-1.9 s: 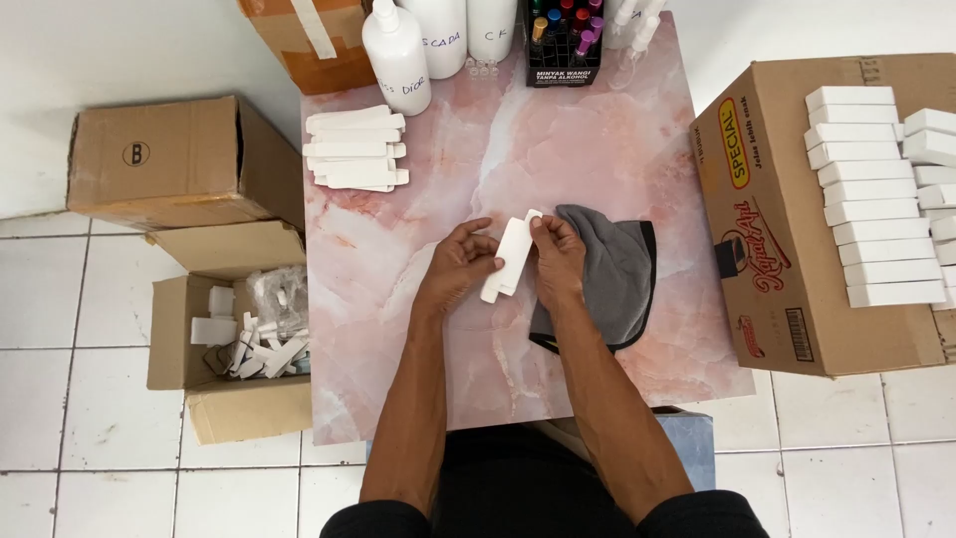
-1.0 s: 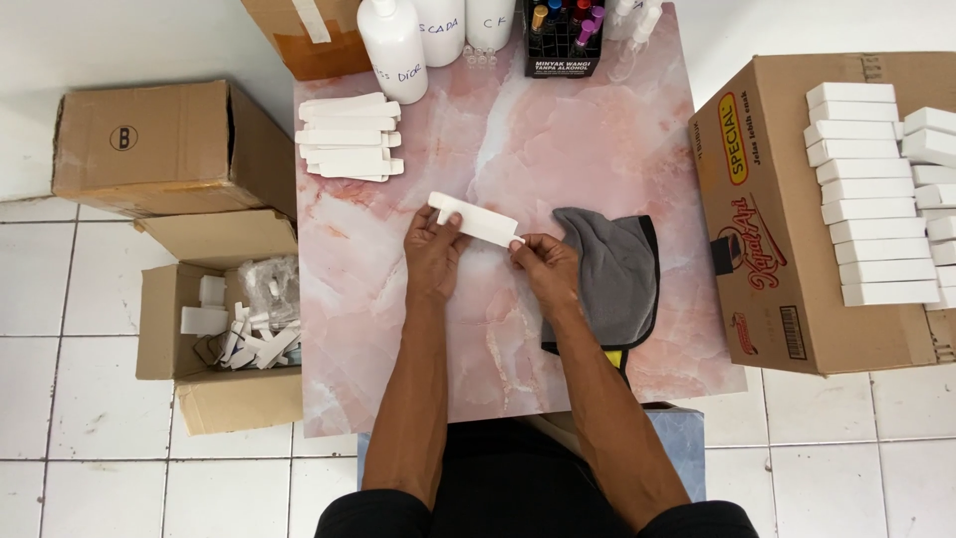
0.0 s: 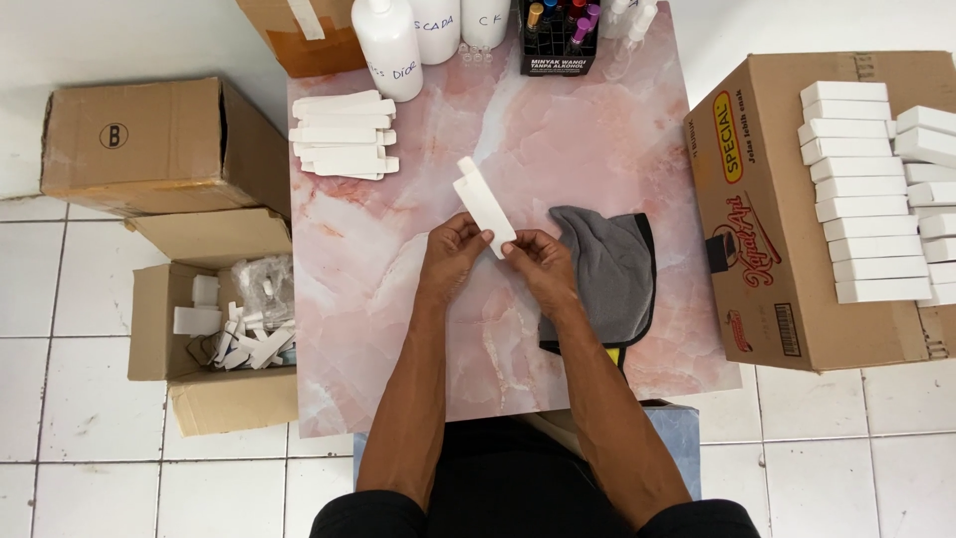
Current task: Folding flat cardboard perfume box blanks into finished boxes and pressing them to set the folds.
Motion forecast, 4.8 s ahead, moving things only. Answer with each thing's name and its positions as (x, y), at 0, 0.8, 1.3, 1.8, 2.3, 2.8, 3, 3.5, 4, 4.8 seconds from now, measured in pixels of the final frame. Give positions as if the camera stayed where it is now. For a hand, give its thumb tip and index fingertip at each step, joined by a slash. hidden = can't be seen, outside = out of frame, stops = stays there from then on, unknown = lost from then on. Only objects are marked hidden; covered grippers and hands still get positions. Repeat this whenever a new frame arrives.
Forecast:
flat white box blank: (484, 206) (513, 205) (487, 229) (500, 258) (500, 269) (502, 261) (515, 225) (444, 237) (398, 237) (336, 184)
left hand: (495, 231)/(493, 222) (513, 258)/(511, 234) (481, 213)/(479, 212) (507, 242)/(502, 242) (507, 236)/(505, 236) (447, 206)/(469, 196) (407, 205)/(419, 204) (442, 231)/(429, 216) (397, 247)/(353, 232) (346, 202)/(294, 184)
right hand: (503, 244)/(507, 239) (519, 233)/(519, 237) (502, 250)/(503, 254) (520, 222)/(520, 223) (504, 225)/(507, 225) (522, 217)/(523, 220) (532, 226)/(535, 222) (488, 258)/(474, 254) (427, 252)/(444, 219) (375, 186)/(370, 169)

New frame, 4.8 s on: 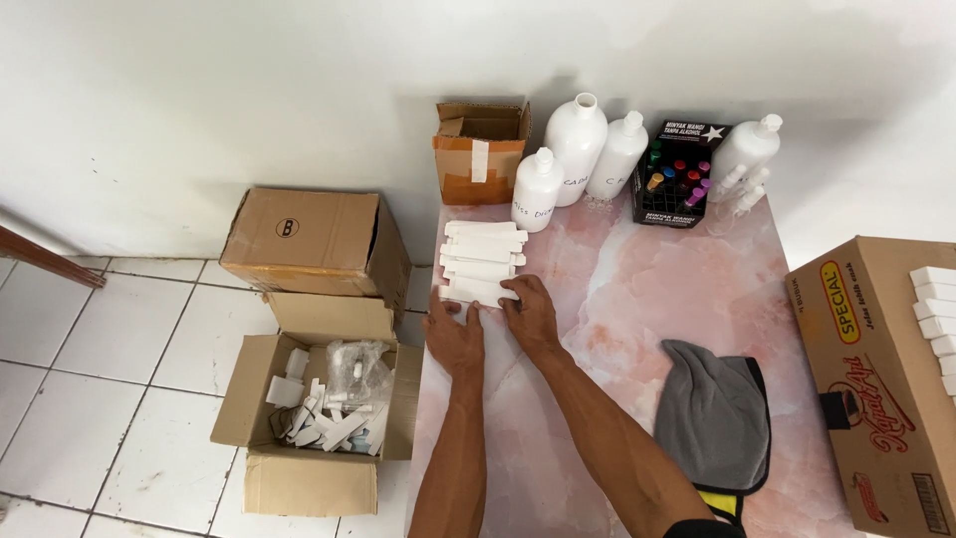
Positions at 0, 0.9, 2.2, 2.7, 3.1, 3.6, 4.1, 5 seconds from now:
left hand: (475, 309)/(437, 288) (502, 301)/(484, 272) (408, 241)/(416, 228) (432, 238)/(443, 222) (415, 242)/(430, 232) (420, 254)/(432, 236) (418, 257)/(431, 236) (664, 299)/(649, 256)
right hand: (502, 298)/(501, 283) (475, 238)/(476, 212) (531, 260)/(549, 239) (516, 253)/(526, 232) (538, 237)/(545, 215) (533, 264)/(546, 241) (534, 263)/(547, 242) (695, 307)/(702, 268)

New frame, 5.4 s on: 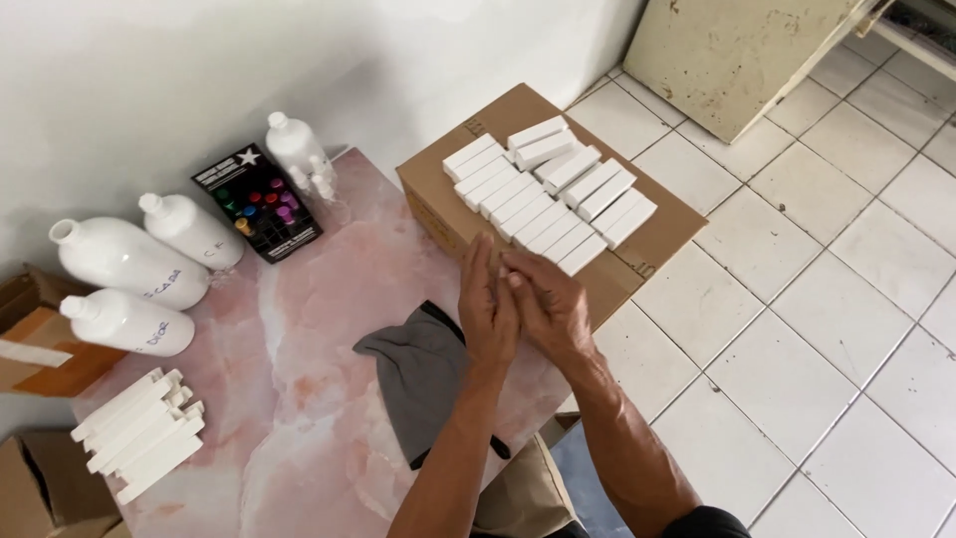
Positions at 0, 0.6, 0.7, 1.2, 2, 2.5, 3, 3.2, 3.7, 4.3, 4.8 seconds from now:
folded white perfume box: (606, 194) (606, 194) (625, 216) (634, 222) (605, 246) (605, 247) (501, 289) (427, 334) (393, 373) (396, 370) (387, 356)
folded white perfume box: (592, 181) (592, 181) (618, 200) (633, 202) (607, 223) (607, 226) (582, 239) stops
left hand: (505, 272)/(485, 236) (638, 240)/(598, 203) (650, 238)/(606, 201) (663, 237)/(622, 200) (622, 250)/(587, 215) (616, 251)/(580, 216) (479, 311)/(464, 283) (397, 365)/(385, 345) (272, 519)/(322, 492) (294, 466)/(308, 453) (307, 387)/(292, 364)
right hand: (508, 272)/(500, 252) (670, 183)/(664, 158) (671, 185)/(662, 159) (676, 194)/(671, 169) (644, 244)/(641, 211) (635, 245)/(637, 221) (508, 289)/(504, 271) (429, 335)/(421, 323) (384, 381)/(377, 369) (384, 378)/(377, 365) (377, 368)/(375, 355)

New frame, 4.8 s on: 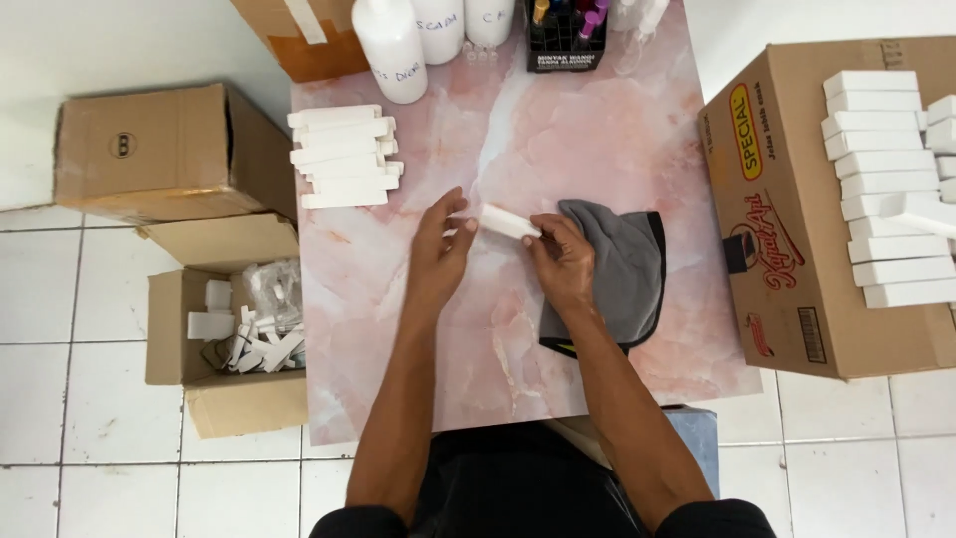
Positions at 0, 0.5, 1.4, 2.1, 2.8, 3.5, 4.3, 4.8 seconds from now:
folded white perfume box: (509, 223) (507, 215) (496, 210) (493, 211) (496, 215) (482, 208) (480, 206) (481, 215)
left hand: (470, 225)/(458, 193) (501, 210)/(485, 192) (501, 207)/(480, 186) (503, 207)/(473, 189) (504, 206)/(478, 187) (489, 210)/(459, 182) (478, 209)/(456, 184) (477, 205)/(454, 180)
right hand: (527, 236)/(531, 221) (517, 240)/(526, 224) (512, 236)/(517, 227) (505, 234)/(515, 224) (507, 239)/(523, 254) (505, 234)/(504, 229) (500, 246)/(503, 210) (511, 238)/(513, 234)

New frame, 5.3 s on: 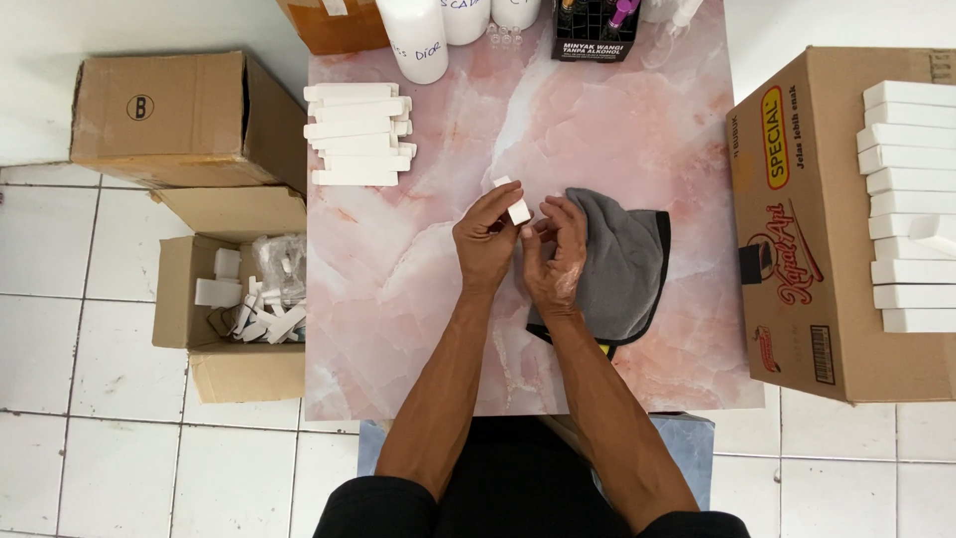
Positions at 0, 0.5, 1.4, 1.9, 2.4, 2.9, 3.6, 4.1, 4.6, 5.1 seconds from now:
folded white perfume box: (511, 200) (508, 199) (505, 199) (503, 200) (503, 201) (512, 204) (506, 202) (492, 200) stops
left hand: (531, 212)/(523, 192) (514, 221)/(521, 193) (512, 197)/(480, 171) (510, 194)/(477, 175) (509, 201)/(478, 178) (520, 205)/(494, 176) (509, 198)/(482, 175) (499, 207)/(482, 181) stops
right hand: (528, 225)/(543, 204) (520, 224)/(536, 205) (524, 225)/(534, 214) (526, 225)/(525, 219) (515, 229)/(528, 215) (514, 230)/(535, 228) (511, 229)/(531, 217) (517, 229)/(521, 221) (511, 231)/(519, 219) (512, 232)/(518, 230)

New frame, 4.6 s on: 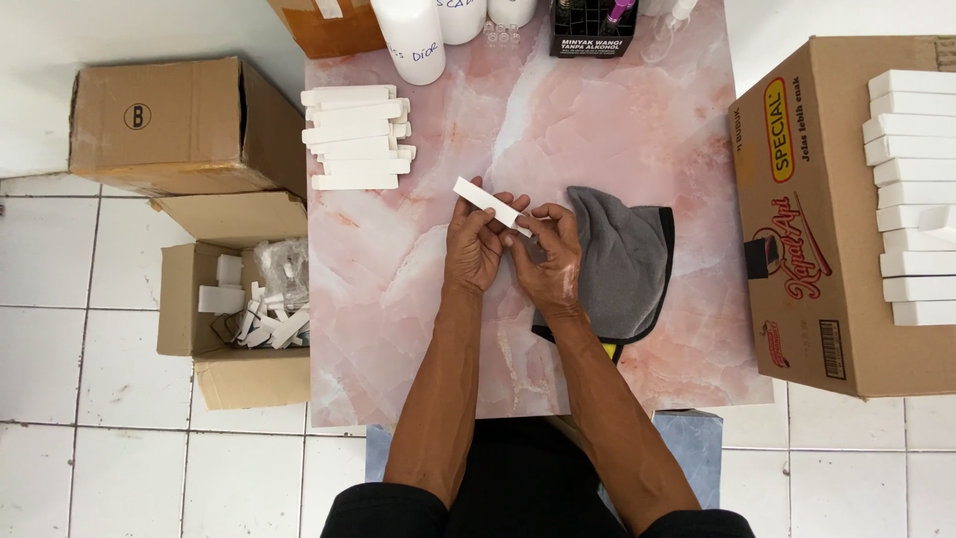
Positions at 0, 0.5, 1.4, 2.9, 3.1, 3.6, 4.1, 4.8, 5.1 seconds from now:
folded white perfume box: (488, 203) (491, 199) (488, 198) (497, 212) (497, 216) (521, 225) (537, 218) (532, 226) (536, 230)
left hand: (496, 213)/(479, 181) (499, 211)/(481, 181) (503, 210)/(476, 179) (482, 211)/(467, 199) (484, 217)/(470, 207) (519, 244)/(491, 226) (543, 228)/(521, 215) (520, 254)/(509, 248) (520, 260)/(513, 259)
right hand: (509, 230)/(517, 219) (510, 231)/(516, 230) (519, 230)/(528, 204) (533, 227)/(526, 222) (534, 226)/(527, 221) (544, 226)/(533, 214) (552, 217)/(535, 235) (561, 221)/(547, 214) (569, 216)/(557, 220)

